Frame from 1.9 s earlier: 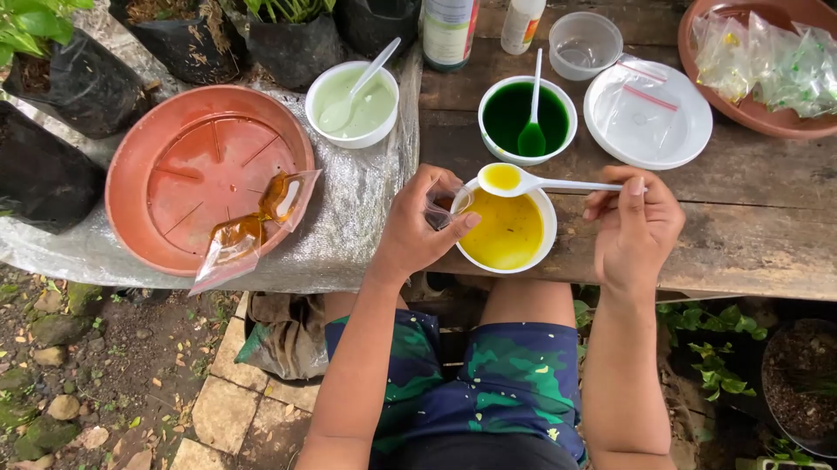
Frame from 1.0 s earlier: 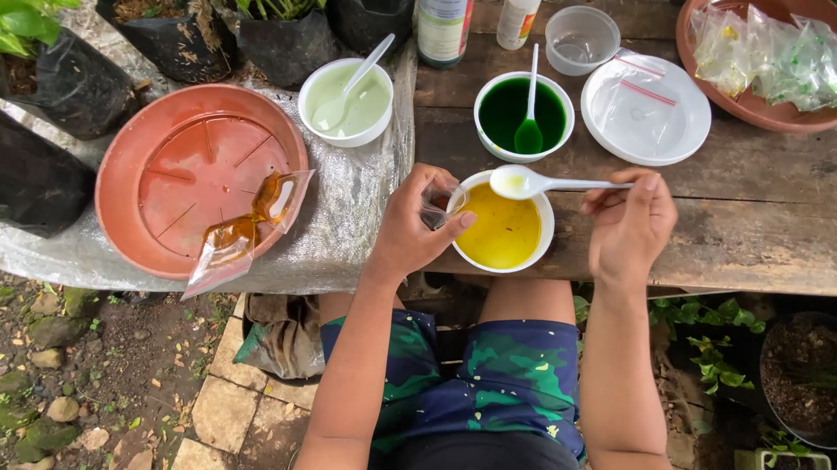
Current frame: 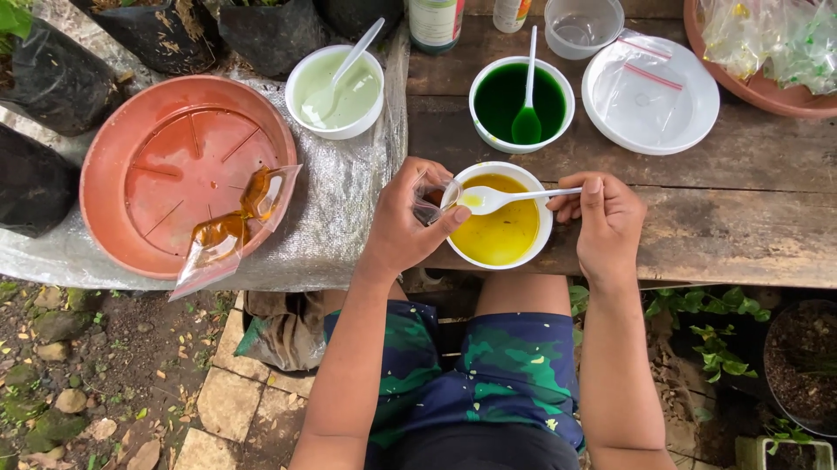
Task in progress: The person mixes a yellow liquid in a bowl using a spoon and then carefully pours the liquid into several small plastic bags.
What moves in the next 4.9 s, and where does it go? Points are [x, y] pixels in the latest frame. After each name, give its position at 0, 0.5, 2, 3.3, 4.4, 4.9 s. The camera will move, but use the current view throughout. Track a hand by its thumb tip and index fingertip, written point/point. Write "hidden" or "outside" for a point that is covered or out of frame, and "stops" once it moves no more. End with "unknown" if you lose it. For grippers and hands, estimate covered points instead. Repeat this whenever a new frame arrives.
white plastic spoon: [515, 197] [517, 194] [521, 227] [486, 184] [522, 231] [516, 213]
right hand: [597, 173]/[564, 182] [599, 172]/[563, 179] [600, 180]/[569, 199] [584, 180]/[539, 183] [603, 184]/[573, 202] [594, 179]/[563, 193]

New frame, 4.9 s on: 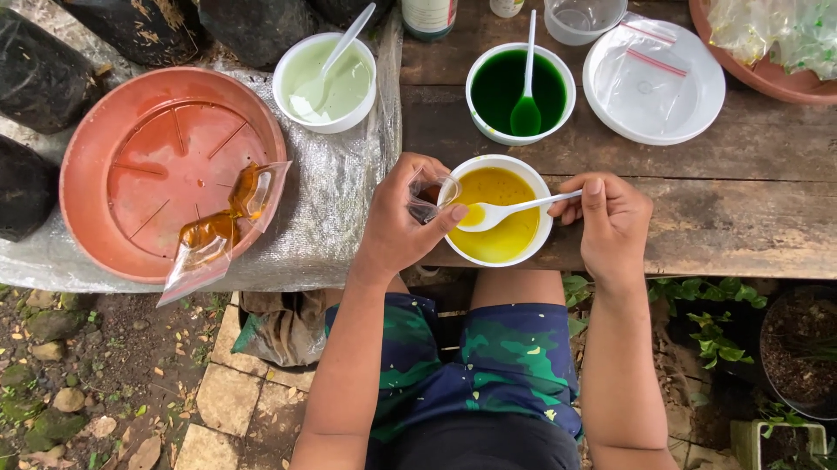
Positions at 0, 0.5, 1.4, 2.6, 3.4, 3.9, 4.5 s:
white plastic spoon: [515, 208] [518, 192] [531, 170] [524, 211] [518, 205] [519, 206] [533, 193]
right hand: [596, 172]/[563, 187] [608, 174]/[570, 182] [644, 168]/[601, 168] [621, 175]/[582, 188] [604, 171]/[567, 183] [610, 174]/[571, 180] [635, 169]/[598, 165]

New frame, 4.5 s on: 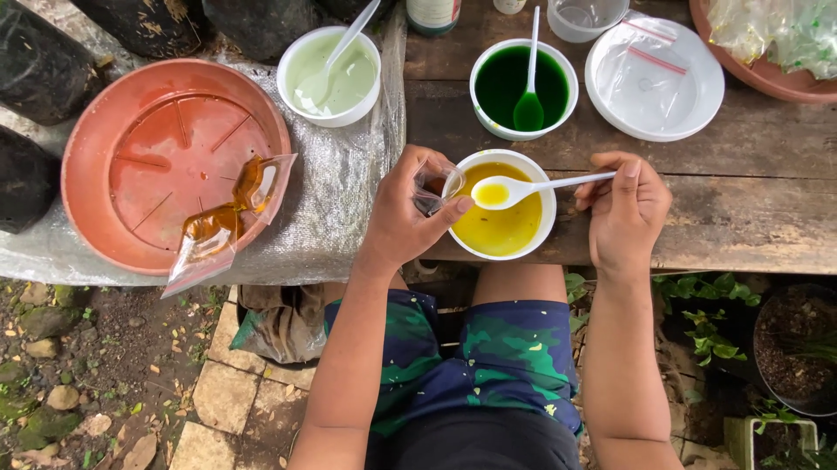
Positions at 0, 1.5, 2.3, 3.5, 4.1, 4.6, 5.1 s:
white plastic spoon: [536, 187] [525, 193] [523, 191] [528, 158] [542, 157] [521, 197] [516, 192]
right hand: [638, 162]/[600, 159] [614, 163]/[575, 175] [613, 164]/[572, 168] [645, 152]/[598, 142] [661, 155]/[613, 151] [611, 161]/[572, 176] [602, 161]/[563, 174]

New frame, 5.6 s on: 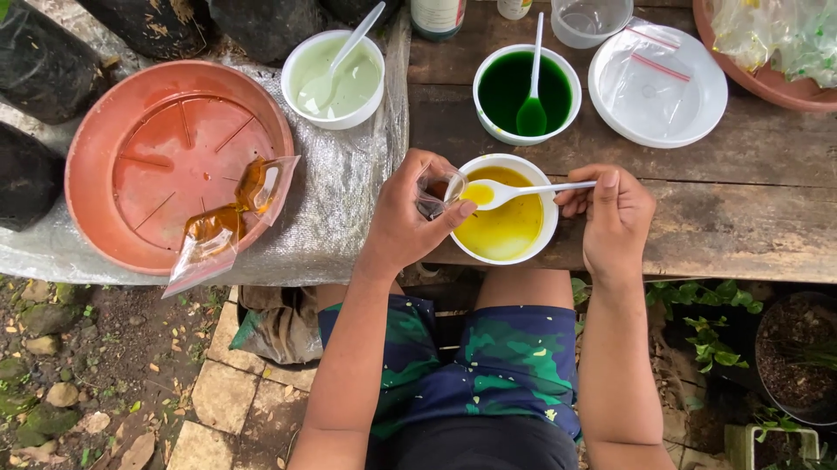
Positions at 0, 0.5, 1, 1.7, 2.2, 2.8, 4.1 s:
white plastic spoon: [522, 192] [547, 166] [501, 175] [487, 183] [534, 199] [517, 197] [541, 175]
right hand: [615, 168]/[574, 174] [660, 158]/[615, 158] [615, 171]/[566, 172] [591, 199]/[548, 198] [634, 171]/[596, 184] [603, 170]/[567, 184] [649, 168]/[606, 161]

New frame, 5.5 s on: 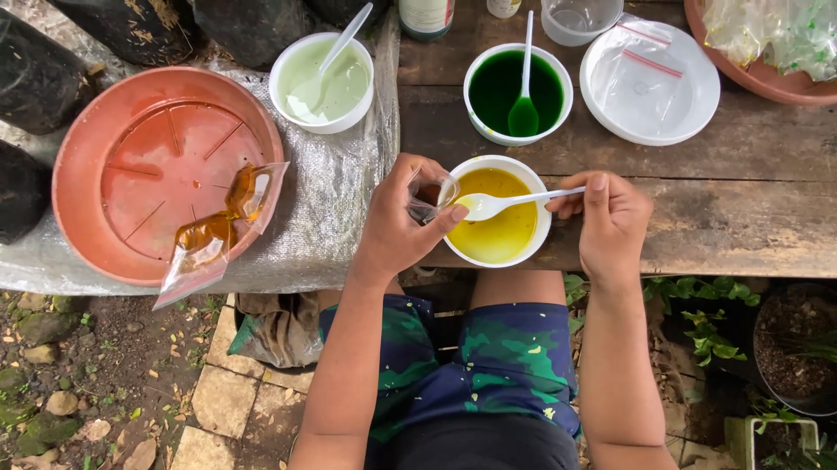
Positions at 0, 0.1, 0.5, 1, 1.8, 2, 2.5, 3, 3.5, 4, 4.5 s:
white plastic spoon: [515, 201] [513, 200] [513, 197] [521, 189] [496, 175] [483, 183] [531, 183] [511, 199] [512, 195] [516, 196] [529, 180]
right hand: [599, 169]/[563, 184] [594, 169]/[559, 183] [597, 169]/[560, 183] [615, 172]/[576, 176] [606, 170]/[558, 169] [587, 190]/[543, 185] [635, 162]/[594, 169] [593, 165]/[557, 182] [597, 164]/[557, 177] [604, 166]/[563, 167] [633, 160]/[591, 156]

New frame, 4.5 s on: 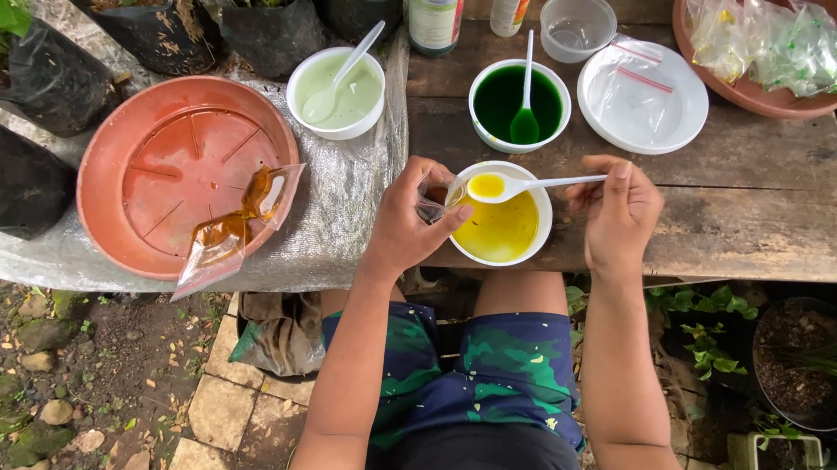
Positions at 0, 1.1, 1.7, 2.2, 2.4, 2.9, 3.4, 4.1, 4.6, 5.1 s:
white plastic spoon: [531, 184] [536, 193] [517, 200] [521, 194] [523, 192] [541, 177] [494, 177] [521, 199] [518, 196] [525, 191]
right hand: [629, 164]/[588, 161] [637, 168]/[594, 178] [597, 170]/[562, 185] [609, 170]/[571, 181] [613, 172]/[573, 180] [642, 169]/[603, 167] [595, 177]/[549, 176] [611, 171]/[573, 185] [596, 171]/[560, 183] [618, 173]/[580, 180]

